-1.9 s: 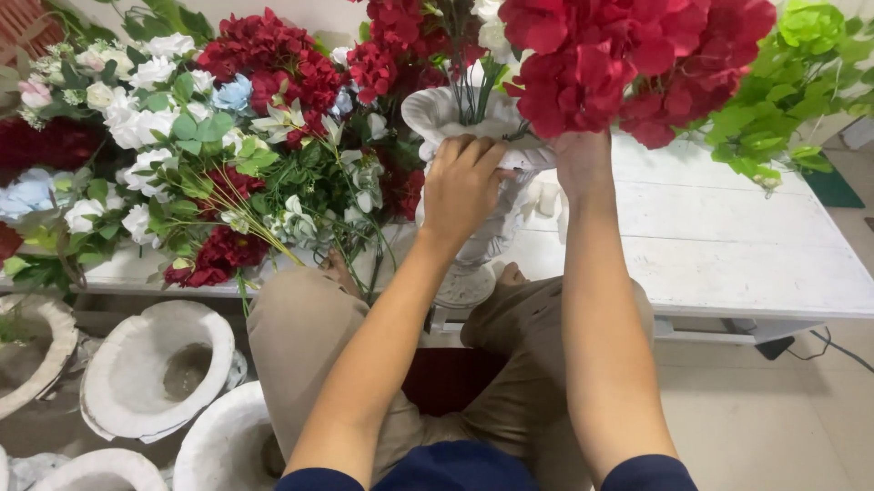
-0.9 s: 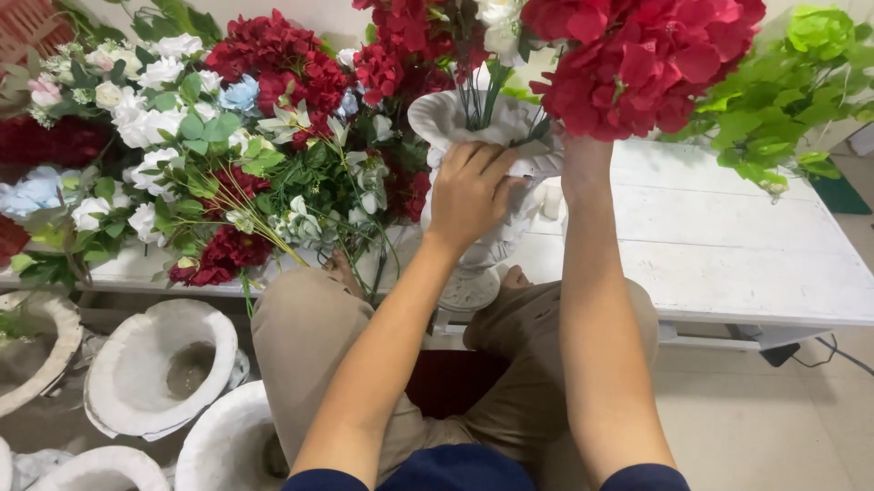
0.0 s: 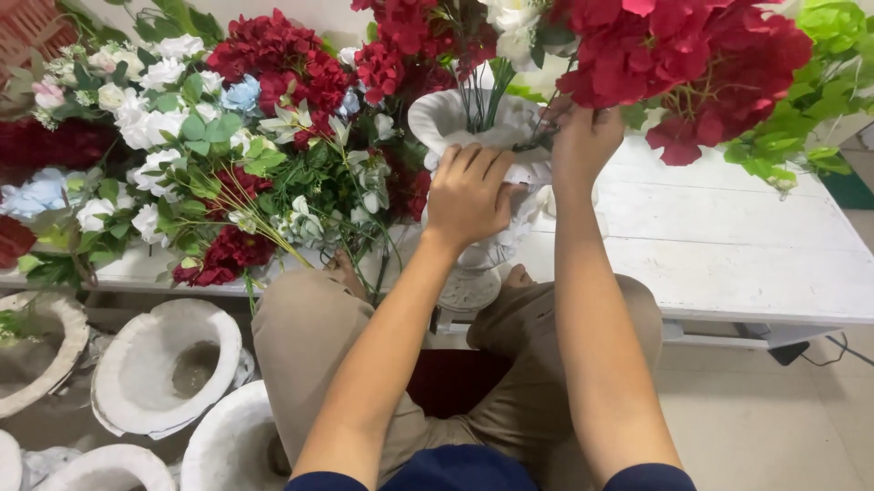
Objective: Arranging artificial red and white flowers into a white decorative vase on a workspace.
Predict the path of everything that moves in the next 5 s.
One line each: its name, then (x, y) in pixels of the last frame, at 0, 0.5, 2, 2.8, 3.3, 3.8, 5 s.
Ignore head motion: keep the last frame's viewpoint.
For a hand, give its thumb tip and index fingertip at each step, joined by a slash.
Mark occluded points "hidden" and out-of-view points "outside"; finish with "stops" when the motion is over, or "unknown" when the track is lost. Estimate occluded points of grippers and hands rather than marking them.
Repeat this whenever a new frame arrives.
white decorative vase: (481, 191) (478, 193) (481, 193) (481, 195) (488, 195) (489, 185) (461, 183)
red hydrangea bunch: (683, 61) (695, 64) (640, 57) (601, 62) (607, 48) (589, 34) (428, 18)
white rose bouquet: (522, 25) (522, 25) (522, 25) (522, 25) (522, 25) (722, 74) (636, 57)
left hand: (517, 177)/(511, 159) (520, 192)/(512, 166) (509, 184)/(499, 159) (511, 190)/(500, 163) (507, 181)/(493, 142) (503, 161)/(501, 138) (469, 154)/(461, 131)
right hand: (587, 95)/(567, 96) (596, 80)/(587, 94) (536, 108)/(544, 116) (525, 126)/(531, 125) (510, 182)/(517, 157) (492, 149)/(495, 124) (478, 153)/(469, 131)

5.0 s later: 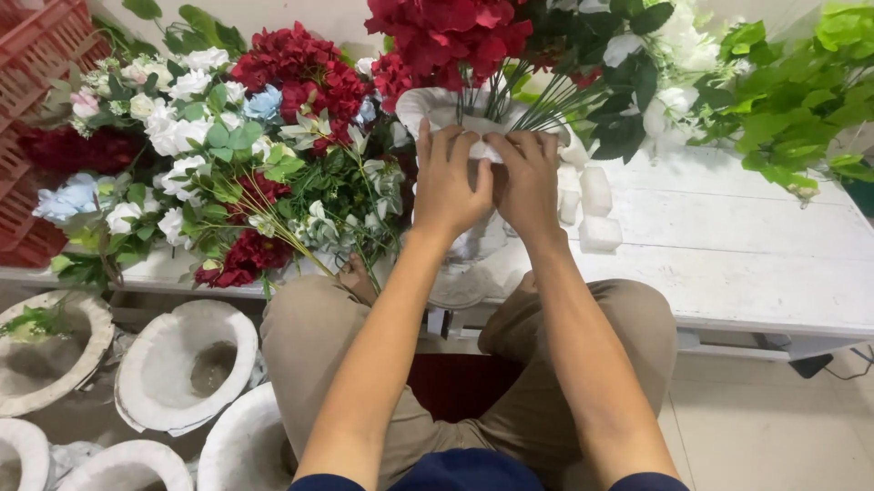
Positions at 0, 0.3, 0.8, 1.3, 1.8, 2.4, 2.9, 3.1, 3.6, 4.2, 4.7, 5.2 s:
white decorative vase: (478, 188) (484, 193) (490, 192) (495, 192) (491, 196) (497, 202) (494, 203) (489, 202) (480, 201) (468, 205) (486, 199) (478, 195)
red hydrangea bunch: (448, 30) (462, 35) (451, 44) (487, 42) (450, 42) (449, 53) (442, 53) (440, 53) (439, 56) (410, 68) (430, 56) (417, 53)
white rose bouquet: (653, 68) (661, 75) (667, 93) (680, 99) (701, 74) (782, 57) (758, 53) (755, 54) (723, 53) (645, 51) (660, 71) (641, 69)
left hand: (486, 161)/(478, 138) (491, 165)/(507, 134) (498, 163)/(503, 134) (532, 179)/(513, 154) (525, 186)/(497, 167) (522, 199)/(491, 172) (524, 194)/(499, 173) (522, 192)/(497, 173) (517, 187)/(489, 175) (502, 187)/(472, 175) (528, 190)/(490, 177) (516, 181)/(477, 168)
right hand: (495, 159)/(486, 138) (507, 156)/(503, 137) (513, 160)/(515, 144) (529, 156)/(535, 193) (542, 124)/(549, 137) (606, 78)/(601, 84) (577, 82)/(573, 86) (575, 81)/(572, 75) (561, 100)/(556, 101) (522, 119)/(515, 131) (512, 143)/(531, 152) (529, 111)/(545, 113)

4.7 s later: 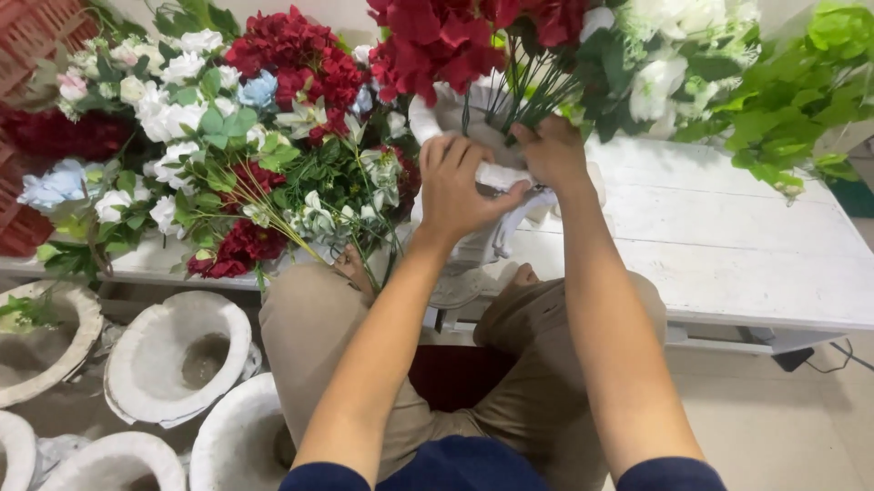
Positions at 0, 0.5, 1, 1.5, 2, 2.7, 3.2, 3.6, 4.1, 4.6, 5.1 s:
white decorative vase: (488, 188) (479, 184) (468, 188) (459, 188) (457, 184) (444, 180) (448, 170) (450, 166) (483, 155) (494, 175) (495, 186)
red hydrangea bunch: (434, 41) (421, 38) (413, 40) (406, 27) (381, 5) (335, 6) (343, 12) hidden hidden hidden hidden
white rose bouquet: (662, 61) (644, 59) (597, 57) (586, 46) (587, 51) (496, 46) (500, 42) (502, 46) (533, 40) (553, 47) (506, 60)
left hand: (530, 179)/(492, 166) (518, 170)/(479, 156) (508, 169)/(475, 155) (503, 172)/(465, 156) (488, 159)/(451, 147) (439, 148)/(451, 132) (465, 158)/(448, 113) (470, 160)/(462, 125) (499, 173)/(488, 114) (526, 166)/(507, 107) (506, 150)/(506, 113)
right hand: (512, 134)/(530, 144) (530, 101)/(546, 104) (508, 96)/(522, 104) (497, 85)/(523, 98) (492, 142)/(508, 133) (452, 153)/(454, 126) (480, 166)/(482, 119) (477, 164)/(484, 126) (508, 163)/(510, 113) (490, 140)/(514, 118) (482, 154)/(493, 149)

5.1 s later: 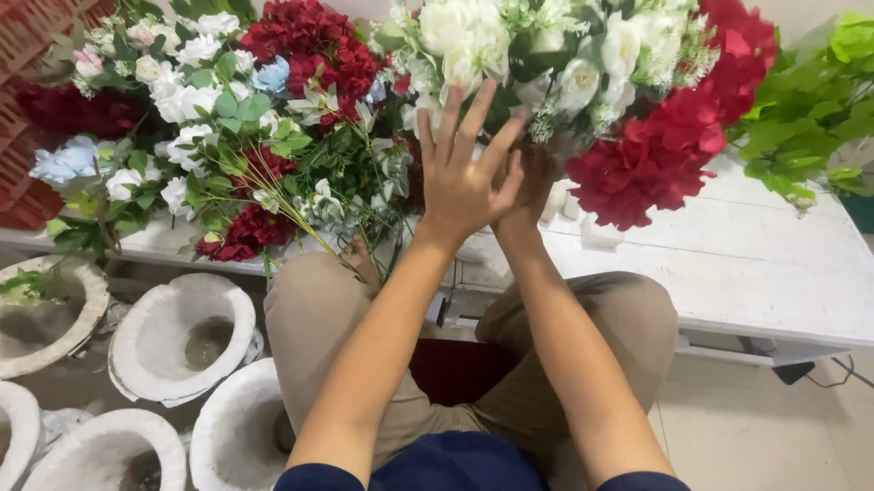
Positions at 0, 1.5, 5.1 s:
white decorative vase: (505, 184) (547, 203) (547, 203)
white rose bouquet: (526, 57) (533, 14) (532, 36)
left hand: (521, 149)/(523, 112) (593, 108)/(637, 65) (599, 122)/(609, 84)
right hand: (494, 152)/(505, 147) (621, 133)/(632, 104) unknown

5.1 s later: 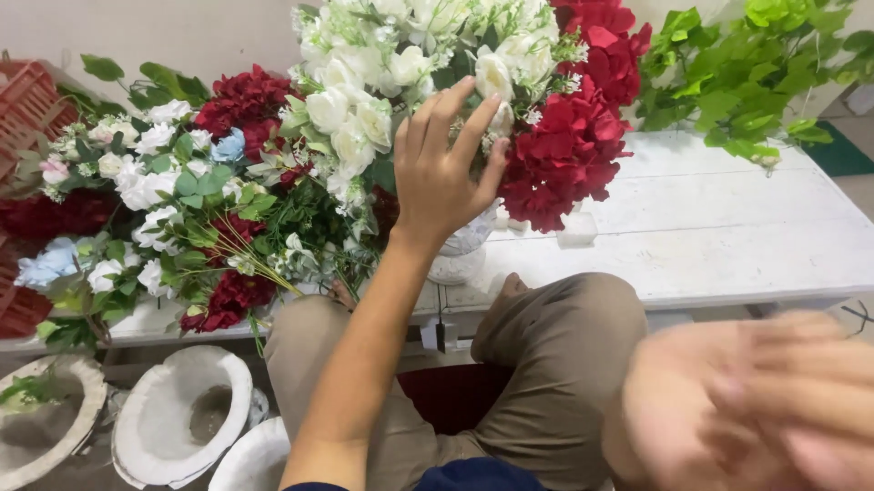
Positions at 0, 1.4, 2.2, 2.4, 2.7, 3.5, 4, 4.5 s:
white decorative vase: (464, 229) (464, 229) (414, 227) (408, 228) (403, 229) (433, 215) stops
white rose bouquet: (417, 75) (437, 81) (425, 87) (427, 88) (426, 87) (452, 79) stops
left hand: (500, 138)/(496, 103) (444, 130)/(437, 70) (434, 130)/(422, 74) (432, 132)/(422, 77) (436, 133)/(429, 80) (445, 148)/(452, 94) (457, 151)/(468, 99) (463, 148)/(461, 99)

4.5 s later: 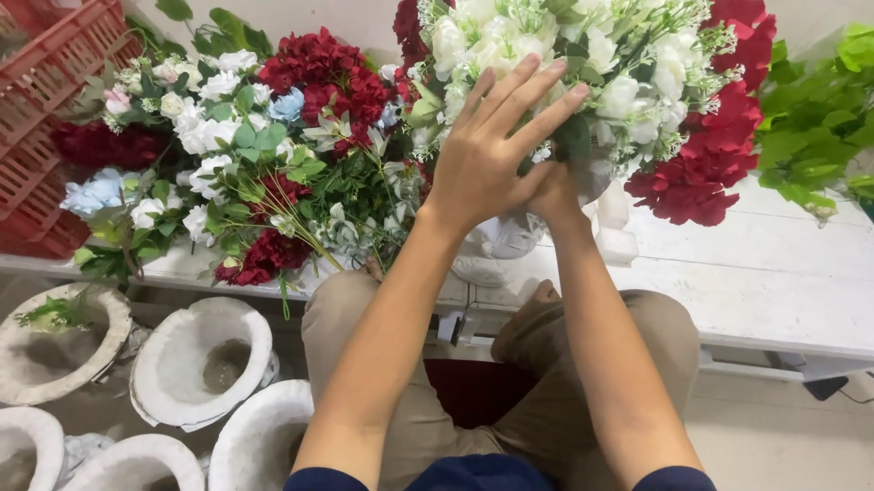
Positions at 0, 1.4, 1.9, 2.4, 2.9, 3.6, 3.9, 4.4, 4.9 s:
red hydrangea bunch: (411, 30) (411, 30) (411, 30) (411, 30) (411, 30) (472, 37) (469, 44) (497, 17) (490, 20)
white rose bouquet: (553, 71) (578, 65) (564, 60) (569, 9) (619, 10) (627, 29) (627, 32) (639, 25) (630, 26)
left hand: (556, 145)/(580, 94) (582, 140)/(576, 72) (562, 135)/(550, 69) (561, 120)/(537, 47) (520, 216)/(524, 177) (498, 189)/(534, 178) (527, 185)/(526, 172) (559, 220)/(549, 169) (553, 220)/(553, 172)
right hand: (531, 147)/(544, 123) (599, 206)/(590, 188) (606, 185)/(590, 170) (555, 88)/(536, 75) (552, 94)/(538, 101) (569, 77)/(554, 76) (581, 70)/(561, 70) (580, 58)/(572, 66) (558, 73)/(555, 87)

